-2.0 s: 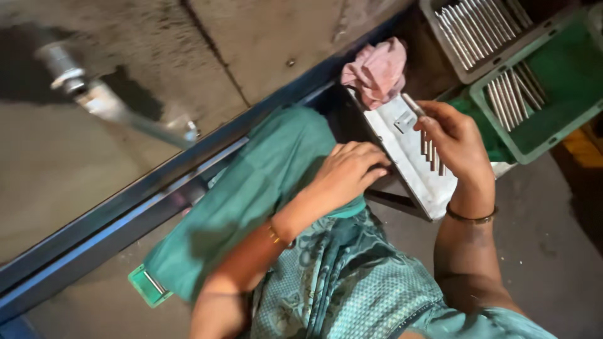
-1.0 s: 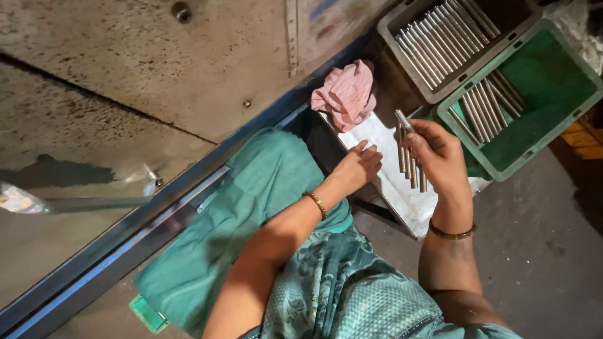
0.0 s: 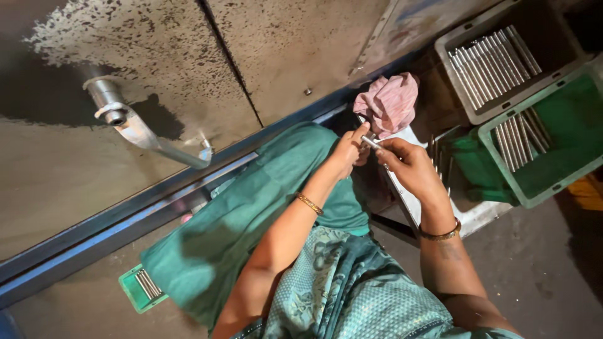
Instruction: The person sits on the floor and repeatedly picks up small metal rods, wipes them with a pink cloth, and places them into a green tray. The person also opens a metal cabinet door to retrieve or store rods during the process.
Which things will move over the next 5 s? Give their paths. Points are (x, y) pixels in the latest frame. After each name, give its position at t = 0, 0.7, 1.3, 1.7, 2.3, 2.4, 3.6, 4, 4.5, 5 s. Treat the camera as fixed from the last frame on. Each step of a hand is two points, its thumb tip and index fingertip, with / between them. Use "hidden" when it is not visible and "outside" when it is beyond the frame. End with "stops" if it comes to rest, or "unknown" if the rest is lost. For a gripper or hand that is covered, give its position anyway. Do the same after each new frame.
shiny machined metal rod: (374, 145) (373, 145) (370, 145) (376, 141) (372, 143) (371, 143) (441, 119) (488, 53) (465, 80) hidden
small flat metal gauge: (365, 144) (365, 145) (364, 147) (368, 139) (364, 143) (365, 142) (384, 161) (387, 162) (392, 163) (392, 163)
left hand: (366, 123)/(362, 146) (368, 124)/(364, 145) (367, 124)/(370, 143) (365, 121)/(364, 143) (363, 122)/(362, 142) (365, 121)/(362, 142) (380, 162)/(375, 161) (409, 144)/(426, 136) (413, 133)/(429, 118) (383, 133)/(382, 109)
right hand: (380, 154)/(378, 149) (378, 152)/(376, 151) (377, 150)/(371, 155) (383, 149)/(376, 149) (373, 151)/(379, 142) (372, 152)/(377, 145) (439, 135)/(441, 119) (480, 61)/(491, 45) (470, 80)/(466, 71) (492, 67)/(491, 47)

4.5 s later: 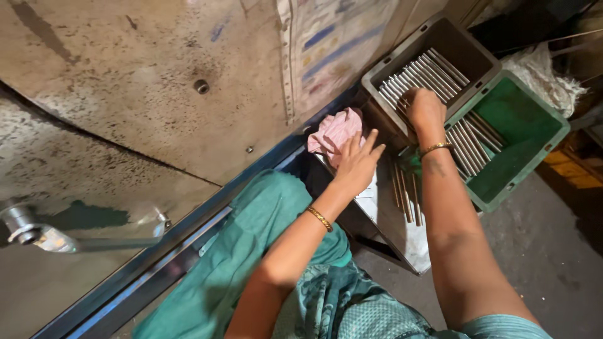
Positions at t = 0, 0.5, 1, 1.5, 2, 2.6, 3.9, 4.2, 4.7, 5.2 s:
pink cloth: (335, 135) (338, 137) (332, 169) (295, 185) (260, 229) (232, 240) (224, 226) (228, 202) (241, 220) (228, 226)
left hand: (372, 161)/(383, 144) (347, 164)/(341, 143) (337, 182)/(340, 145) (257, 197)/(250, 172) (277, 221)/(281, 191) (263, 219)/(220, 193) (245, 205)/(252, 186) (221, 200)/(237, 186) (262, 215)/(250, 185) (249, 204)/(245, 175)
right hand: (410, 103)/(404, 96) (422, 91)/(415, 75) (398, 159)/(379, 144) (337, 139)/(311, 134) (288, 231)/(259, 200) (228, 264)/(217, 233) (208, 282)/(210, 258) (240, 256)/(235, 216) (244, 197)/(269, 183) (233, 236)/(262, 208)

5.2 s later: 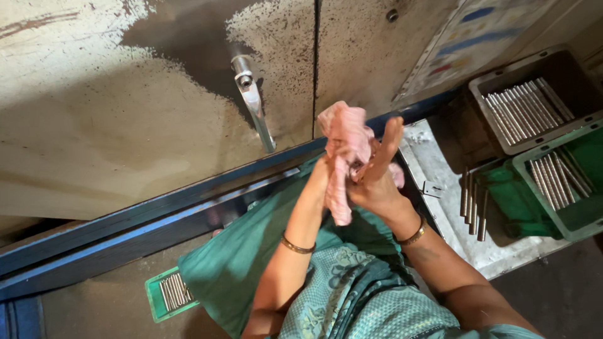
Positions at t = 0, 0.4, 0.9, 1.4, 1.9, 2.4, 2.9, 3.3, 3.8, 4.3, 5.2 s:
pink cloth: (345, 151) (339, 152) (380, 155) (420, 150) (495, 155) (488, 167) (432, 158) (433, 155) (407, 158) (417, 172) (419, 201)
dull steel rod: hidden hidden hidden hidden hidden hidden (565, 186) (426, 147) hidden hidden (472, 158)
left hand: (354, 148)/(354, 126) (352, 155)/(351, 135) (371, 151)/(356, 127) (418, 145)/(419, 124) (475, 181)/(488, 144) (478, 184)/(502, 154) (425, 130)/(435, 144) (422, 144)/(422, 133) (405, 138)/(360, 94) (405, 147)/(392, 113) (417, 198)/(409, 134)
right hand: (339, 166)/(397, 133) (350, 157)/(422, 109) (355, 173)/(364, 144) (423, 171)/(421, 157) (520, 202)/(521, 200) (521, 206)/(518, 209) (576, 194)/(577, 202) (428, 176)/(430, 151) (400, 208)/(400, 185) (421, 189)/(425, 171) (460, 154)/(455, 152)

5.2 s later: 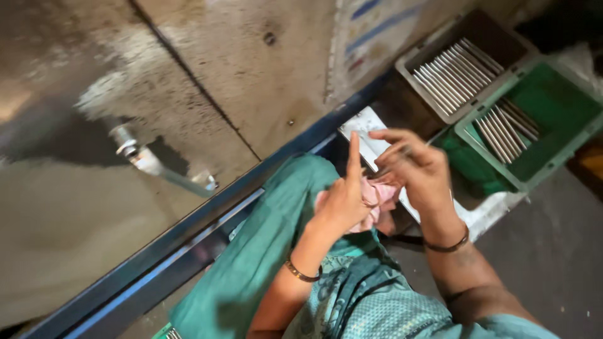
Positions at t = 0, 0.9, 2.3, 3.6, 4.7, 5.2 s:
pink cloth: (374, 200) (388, 186) (386, 180) (370, 171) (222, 179) (329, 175)
dull steel rod: (393, 161) (427, 163) (421, 179) stops
dull steel rod: hidden hidden hidden (340, 164) (337, 201) (301, 191)
left hand: (373, 196)/(346, 136) (394, 172)/(363, 131) (382, 166)/(361, 127) (357, 188)/(309, 139) (207, 199)/(206, 181) (311, 186)/(301, 170)
right hand: (389, 152)/(385, 150) (415, 178)/(417, 161) (487, 155)/(490, 167) (348, 191)/(355, 162) (353, 207)/(354, 213) (310, 188)/(298, 174)

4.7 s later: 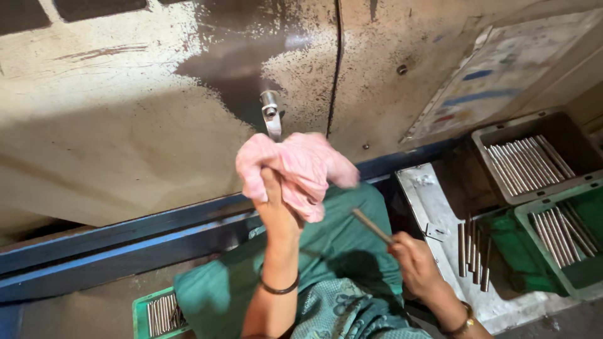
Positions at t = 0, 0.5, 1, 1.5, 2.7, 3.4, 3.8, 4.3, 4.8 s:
pink cloth: (297, 169) (389, 203) (412, 200) (403, 222) (436, 182) stops
dull steel rod: (381, 233) (360, 206) (388, 190) (426, 181) (483, 174) (411, 178) (377, 206) (381, 187) outside
left hand: (284, 178)/(286, 165) (371, 205)/(367, 187) (402, 209)/(401, 195) (413, 211)/(414, 202) (445, 206)/(451, 174) (370, 198)/(378, 193) (320, 217)/(328, 212) (286, 197)/(280, 174) (297, 121)/(301, 82)
right hand: (395, 244)/(392, 250) (370, 206)/(362, 191) (431, 192)/(412, 174) (421, 181)/(415, 170) (499, 171)/(525, 153) (424, 171)/(417, 150) (388, 207)/(362, 196) (378, 189)/(357, 176) outside

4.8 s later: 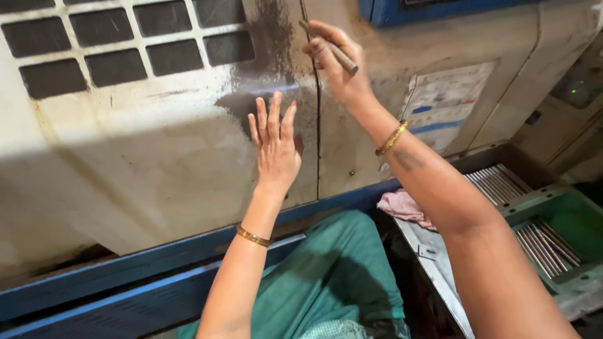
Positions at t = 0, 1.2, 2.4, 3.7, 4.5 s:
dull steel rod: (330, 48) (321, 22) (323, 19) (336, 19) (340, 24)
left hand: (292, 136)/(292, 103) (280, 126)/(293, 95) (285, 132)/(300, 110) (284, 138)/(299, 118) (288, 135)/(302, 120)
right hand: (314, 41)/(312, 23) (312, 15)/outside (313, 9)/(309, 2) (327, 11)/(323, 10) (330, 13)/(324, 10)

